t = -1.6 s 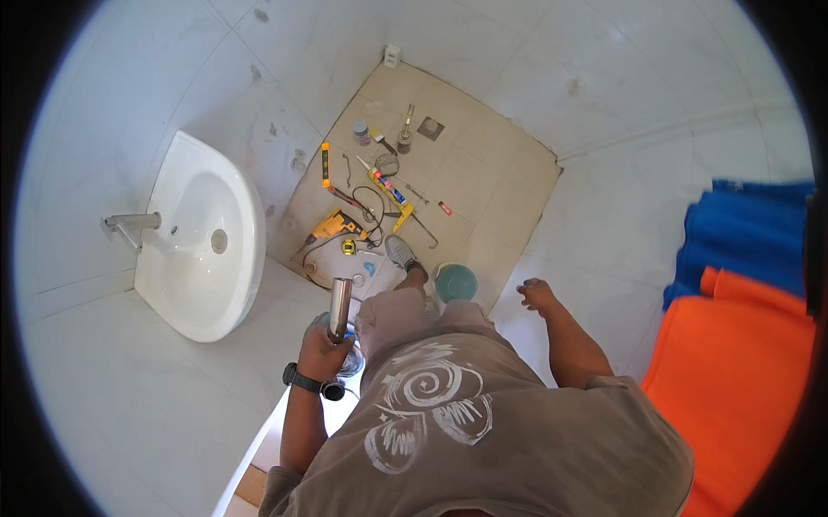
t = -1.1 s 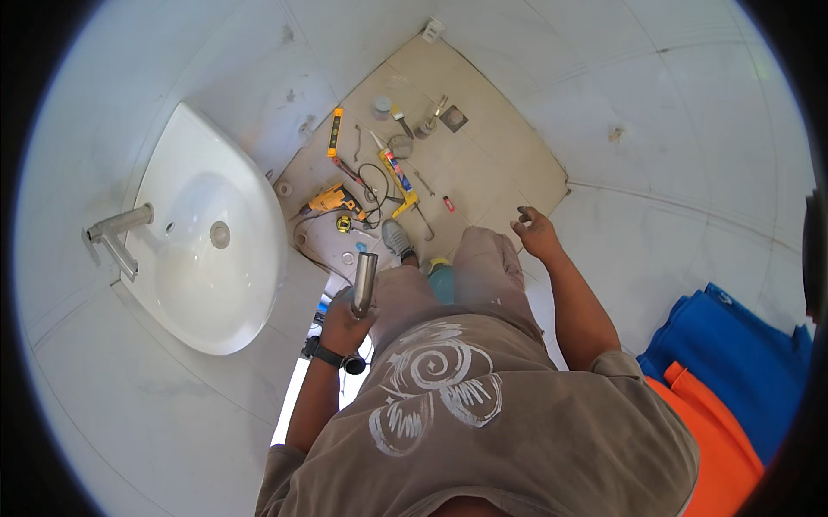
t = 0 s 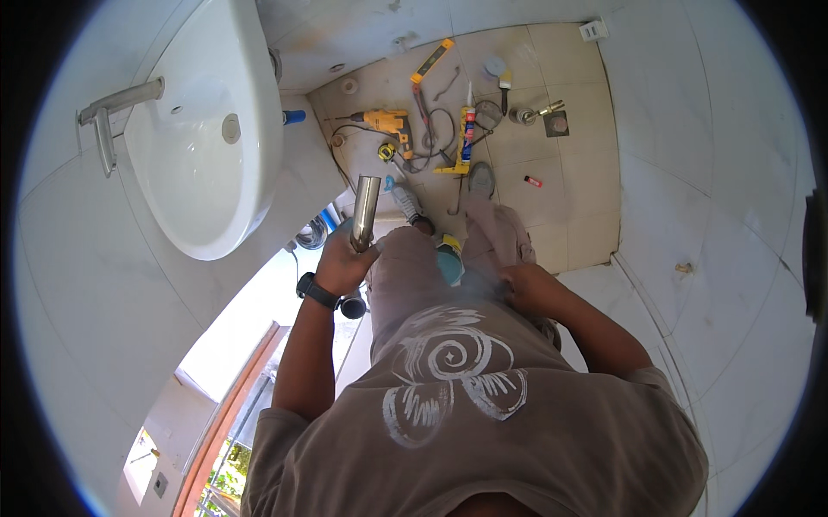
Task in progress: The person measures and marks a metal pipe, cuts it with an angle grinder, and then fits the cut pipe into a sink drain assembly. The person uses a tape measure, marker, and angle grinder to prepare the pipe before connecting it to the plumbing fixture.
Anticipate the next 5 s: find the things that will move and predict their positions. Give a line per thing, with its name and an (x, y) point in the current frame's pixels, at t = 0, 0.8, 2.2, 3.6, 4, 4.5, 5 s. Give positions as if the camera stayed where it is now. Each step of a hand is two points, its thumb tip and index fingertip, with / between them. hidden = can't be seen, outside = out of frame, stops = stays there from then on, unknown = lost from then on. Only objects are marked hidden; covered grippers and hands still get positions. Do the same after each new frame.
chrome P-trap pipe: (362, 226) (357, 170) (317, 174) (357, 200) (370, 212) (373, 201) (364, 177)
chrome slip nut with washer: (352, 308) (356, 234) hidden hidden hidden hidden hidden
chrome flange ring: hidden hidden hidden (355, 198) (373, 213) (374, 207) (372, 184)
left hand: (380, 247)/(366, 244) (374, 190)/(369, 187) (331, 182)/(325, 185) (374, 212)/(371, 208) (385, 223)/(378, 219) (384, 210)/(377, 202) (367, 187)/(362, 176)
right hand: (505, 292)/(496, 283) (423, 183)/(423, 176) (384, 189)/(379, 183) (358, 210)/(346, 178) (381, 231)/(361, 184) (381, 225)/(369, 182) (380, 201)/(363, 166)

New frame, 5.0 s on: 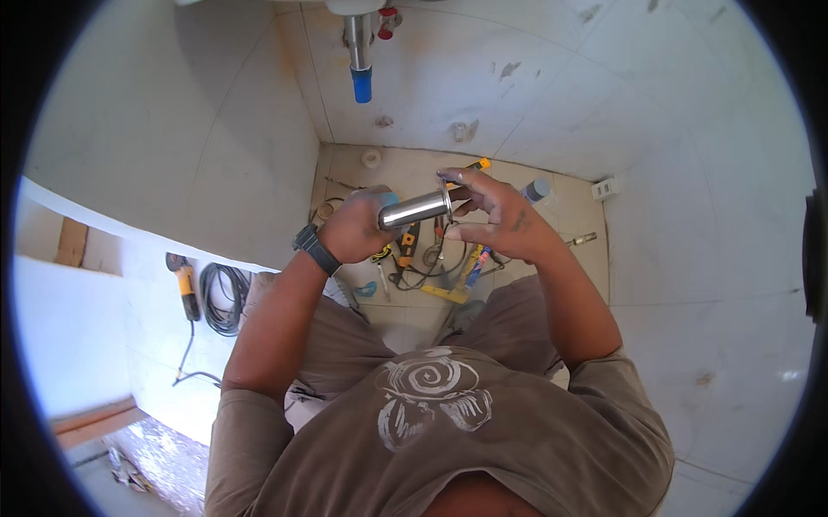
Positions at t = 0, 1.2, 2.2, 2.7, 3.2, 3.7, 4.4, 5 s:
chrome P-trap pipe: (408, 212) (379, 215) (362, 177) (357, 177) (355, 180) (354, 184) (350, 183) (339, 177)
chrome slip nut with washer: hidden (355, 261) (415, 223) (415, 224) (412, 218) (407, 221) (403, 219) (412, 211)
chrome flange ring: (448, 203) (337, 157) (361, 139) (354, 141) (352, 145) (351, 153) (345, 152) (331, 146)
left hand: (404, 229)/(403, 211) (355, 160)/(367, 176) (378, 192)/(361, 182) (375, 193)/(359, 183) (374, 195)/(355, 183) (368, 201)/(351, 191) (362, 199)/(346, 191) (355, 187)/(342, 184)
right hand: (451, 232)/(443, 172) (399, 253)/(404, 204) (404, 226)/(410, 216) (399, 225)/(402, 211) (403, 229)/(396, 214) (402, 235)/(394, 221) (403, 222)/(392, 212) (416, 195)/(400, 194)

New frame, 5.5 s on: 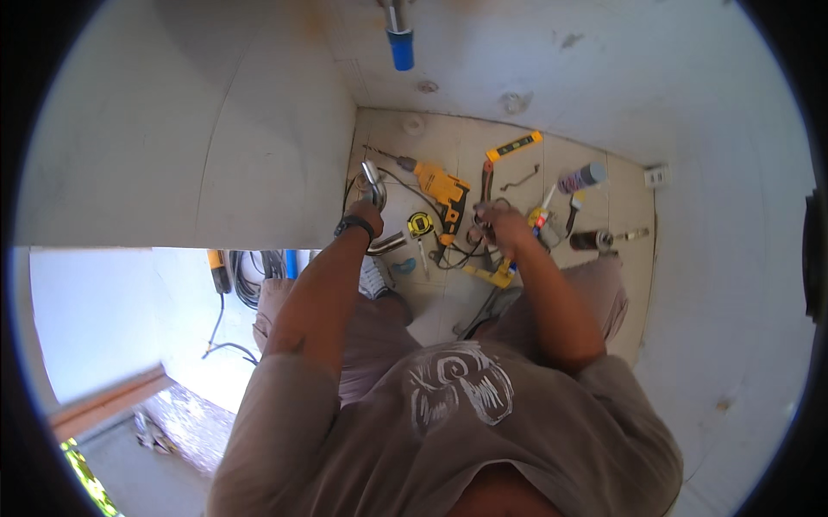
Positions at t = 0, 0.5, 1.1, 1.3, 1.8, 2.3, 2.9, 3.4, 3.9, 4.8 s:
chrome slip nut with washer: (484, 217) (485, 219) (413, 101) (415, 102) (414, 89) (410, 84) (410, 82) (412, 82) (411, 72) (413, 71)
left hand: (376, 219)/(369, 211) (392, 221)/(388, 215) (397, 105)/(411, 103) (402, 104)/(408, 102) (410, 86)/(406, 86) (398, 77)/(400, 75) (391, 72)/(402, 68) stops
right hand: (482, 212)/(474, 210) (482, 216)/(479, 212) (418, 99)/(405, 94) (419, 99)/(407, 97) (427, 81)/(420, 86) (423, 69)/(415, 75) (423, 67)/(418, 66) (418, 73)/(416, 71) (409, 74)/(419, 55) (427, 65)/(418, 62)

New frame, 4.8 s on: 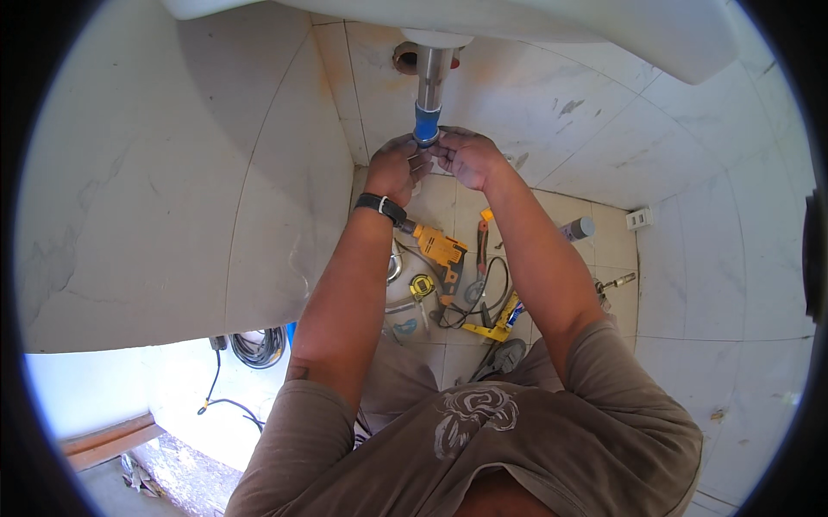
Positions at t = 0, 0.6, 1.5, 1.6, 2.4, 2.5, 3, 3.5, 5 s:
chrome slip nut with washer: (426, 141) (424, 138) (431, 139) (432, 139) (439, 129) (440, 127) (436, 126) (431, 130) (430, 131)
left hand: (410, 145)/(418, 137) (408, 142)/(416, 135) (418, 138)/(422, 130) (418, 137)/(422, 130) (422, 126)/(428, 128) (423, 125)/(428, 128) (418, 125)/(422, 129) stops

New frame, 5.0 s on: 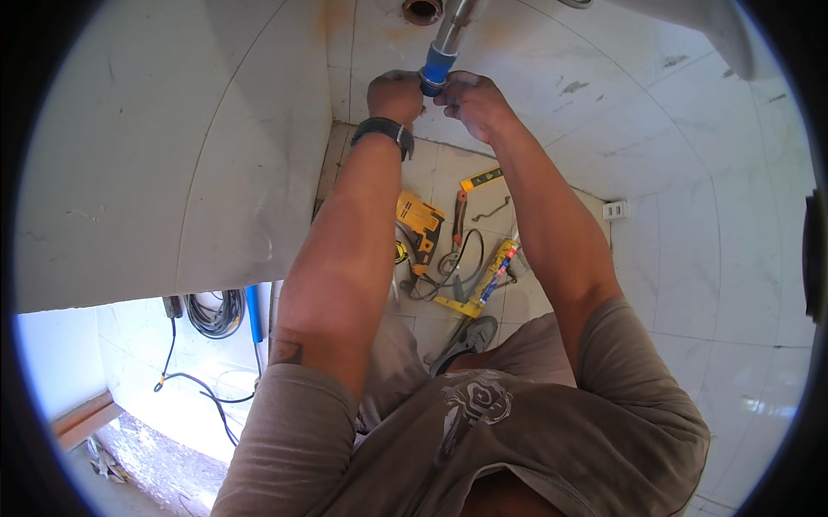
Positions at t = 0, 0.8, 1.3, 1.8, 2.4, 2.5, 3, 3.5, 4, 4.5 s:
chrome slip nut with washer: (431, 85) (433, 84) (432, 85) (433, 81) (433, 76) (433, 76) (413, 76) (401, 73) (403, 72) (433, 82)
left hand: (415, 75)/(420, 78) (428, 93)/(421, 84) (418, 92)/(417, 84) (422, 87)/(425, 85) (423, 79)/(426, 71) (422, 80)/(425, 70) (426, 78)/(410, 64) (414, 73)/(394, 66) (421, 81)/(395, 71) unknown
right hand: (443, 85)/(433, 83) (444, 85)/(436, 84) (442, 90)/(434, 85) (442, 88)/(434, 85) (444, 81)/(434, 79) (441, 84)/(432, 78) (462, 231)/(459, 205) (487, 265)/(488, 239) (495, 258)/(496, 233) (720, 457)/(750, 418)

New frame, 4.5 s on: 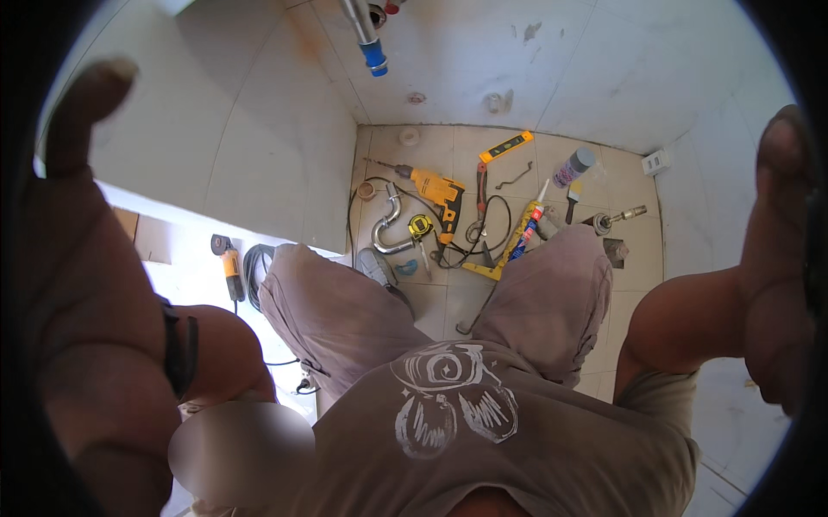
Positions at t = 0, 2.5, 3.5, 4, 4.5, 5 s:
chrome P-trap pipe: (384, 224) (384, 224) (384, 224) (384, 224) (402, 221) (408, 116)
chrome flange ring: hidden hidden hidden hidden (388, 202) (393, 83)
right hand: (751, 403)/(791, 275) (597, 496)/(640, 403) (415, 250)/(418, 251) (406, 254)/(407, 255) (414, 224)/(418, 220) (422, 143)/(431, 137)

